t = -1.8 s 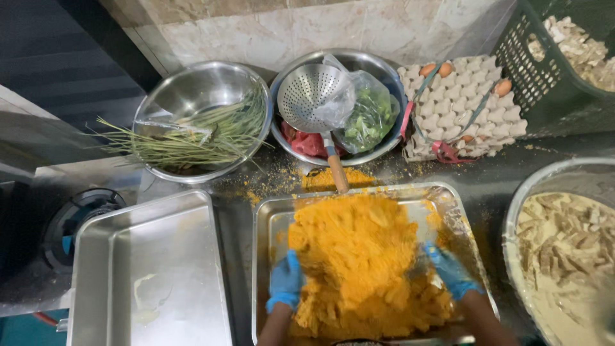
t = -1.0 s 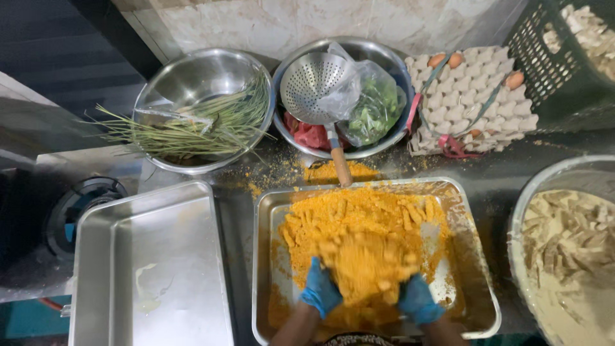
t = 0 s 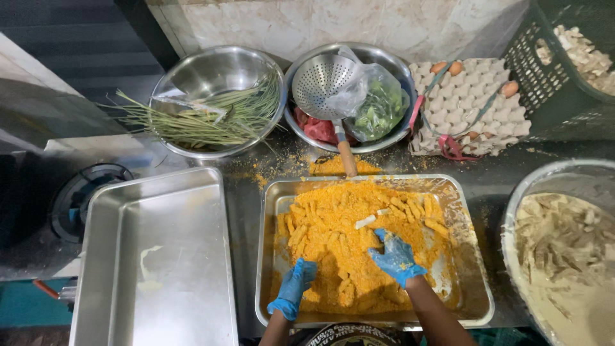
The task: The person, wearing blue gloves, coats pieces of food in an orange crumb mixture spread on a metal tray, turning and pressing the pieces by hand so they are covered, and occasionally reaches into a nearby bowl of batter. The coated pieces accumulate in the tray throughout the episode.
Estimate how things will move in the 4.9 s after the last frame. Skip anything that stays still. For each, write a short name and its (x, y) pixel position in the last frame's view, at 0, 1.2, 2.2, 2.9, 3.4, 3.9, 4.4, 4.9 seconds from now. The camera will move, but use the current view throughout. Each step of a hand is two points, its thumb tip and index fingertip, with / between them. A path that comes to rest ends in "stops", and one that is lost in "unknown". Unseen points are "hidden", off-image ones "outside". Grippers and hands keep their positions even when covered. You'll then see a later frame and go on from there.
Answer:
left hand: (302, 253)/(318, 258) (362, 272)/(361, 268) (359, 270)/(361, 260) (341, 264)/(337, 253) (329, 228)/(327, 215) (330, 264)/(324, 253) (324, 287)/(317, 277) (320, 276)/(309, 272)
right hand: (364, 247)/(373, 226) (371, 274)/(365, 253) (376, 272)/(369, 252) (433, 253)/(434, 238) (408, 243)/(412, 230) (364, 255)/(368, 246) (374, 262)/(378, 252) (423, 251)/(424, 239)

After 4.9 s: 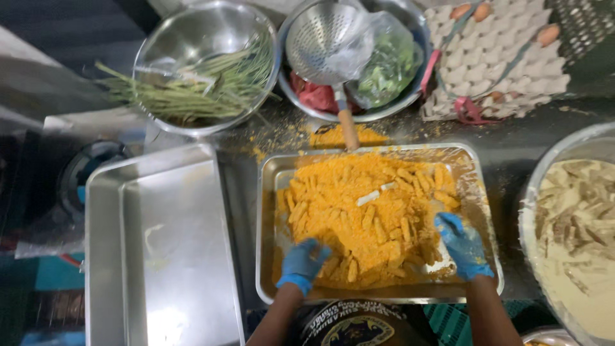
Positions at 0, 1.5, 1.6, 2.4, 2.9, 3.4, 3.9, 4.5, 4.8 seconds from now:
pile of food strips in orange breadcrumbs: (363, 219) (357, 215) (358, 217) (362, 219) (357, 219) (352, 222) stops
left hand: (326, 248)/(315, 243) (346, 231)/(336, 225) (295, 226)/(305, 231) (330, 223)/(354, 217) (279, 212)/(273, 204) (308, 191)/(325, 193) (295, 225)/(304, 232) (280, 234)/(286, 237) (316, 243)/(340, 245)
right hand: (435, 221)/(436, 208) (414, 198)/(392, 196) (430, 206)/(425, 204) (390, 230)/(375, 224) (445, 165)/(447, 160) (380, 182)/(373, 180) (415, 222)/(417, 214) (438, 226)/(435, 231) (393, 234)/(373, 246)

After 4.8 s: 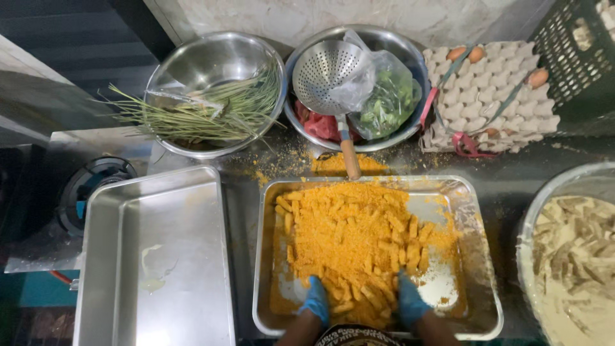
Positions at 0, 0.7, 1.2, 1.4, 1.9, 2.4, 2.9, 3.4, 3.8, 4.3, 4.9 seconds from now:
pile of food strips in orange breadcrumbs: (354, 250) (356, 246) (356, 264) (358, 265) (353, 249) (352, 248) (353, 244) (354, 247) (357, 245) (353, 259) (352, 255)
left hand: (314, 267)/(338, 270) (280, 213)/(274, 203) (324, 217)/(328, 219) (286, 229)/(290, 233) (309, 227)/(320, 238) (308, 258)/(328, 257) (290, 268)/(292, 271) (319, 258)/(346, 259) (281, 214)/(274, 203) (324, 196)/(332, 211) (308, 237)/(331, 236)
right hand: (391, 261)/(371, 272) (423, 196)/(417, 190) (378, 226)/(375, 223) (418, 218)/(419, 215) (392, 214)/(375, 226) (382, 245)/(360, 247) (412, 270)/(406, 267) (391, 260)/(370, 253) (431, 197)/(428, 194) (351, 213)/(341, 213) (376, 238)/(362, 239)

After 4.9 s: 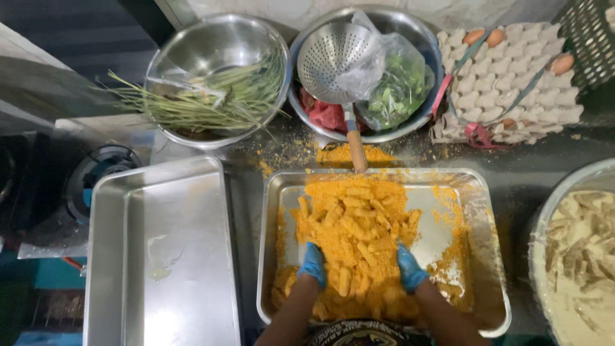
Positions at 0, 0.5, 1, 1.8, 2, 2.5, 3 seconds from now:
left hand: (313, 227)/(336, 226) (289, 251)/(288, 257) (332, 232)/(350, 230) (355, 260)/(381, 263) (331, 245)/(360, 248) (282, 210)/(288, 208) (295, 227)/(296, 223)
right hand: (382, 229)/(368, 229) (417, 250)/(404, 259) (385, 247)/(385, 222) (378, 257)/(367, 255) (401, 252)/(381, 243) (420, 179)/(429, 162) (414, 212)/(404, 207)

